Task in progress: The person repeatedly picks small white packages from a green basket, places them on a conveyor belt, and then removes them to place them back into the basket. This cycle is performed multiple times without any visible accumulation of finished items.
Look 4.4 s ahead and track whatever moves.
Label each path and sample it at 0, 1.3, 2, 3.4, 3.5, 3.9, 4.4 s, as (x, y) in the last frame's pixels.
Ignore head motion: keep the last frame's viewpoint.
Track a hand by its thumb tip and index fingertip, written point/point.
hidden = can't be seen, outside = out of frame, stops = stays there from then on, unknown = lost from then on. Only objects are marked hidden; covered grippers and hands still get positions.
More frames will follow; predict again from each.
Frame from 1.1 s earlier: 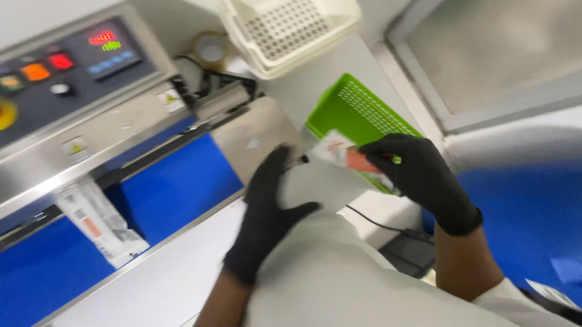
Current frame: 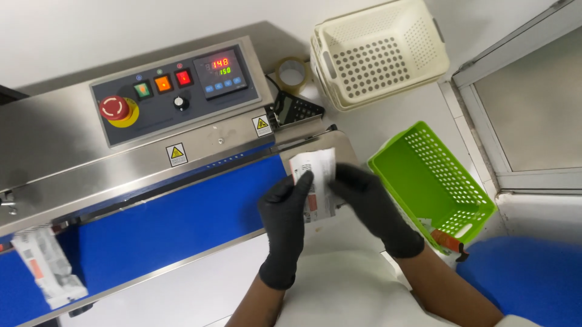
small white package with orange label: (314, 184) (206, 194) (6, 264) (6, 264) (6, 264) hidden hidden
small white package with orange label: (443, 239) (441, 236) (339, 200) (281, 175) (271, 178) (235, 194) (235, 194)
green plastic basket: (429, 186) (429, 186) (429, 186) (429, 186) (429, 186) (429, 186) (502, 134)
left hand: (315, 173)/(308, 174) (241, 220)/(242, 215) (361, 212)/(334, 183) (260, 146)/(258, 149) (244, 154)/(243, 156) (209, 241)/(203, 235) (215, 263)/(217, 258)
right hand: (321, 187)/(323, 171) (443, 235)/(446, 236) (340, 248)/(331, 200) (281, 146)/(285, 143) (276, 146)/(280, 144) (391, 197)/(409, 171) (497, 161)/(492, 150)

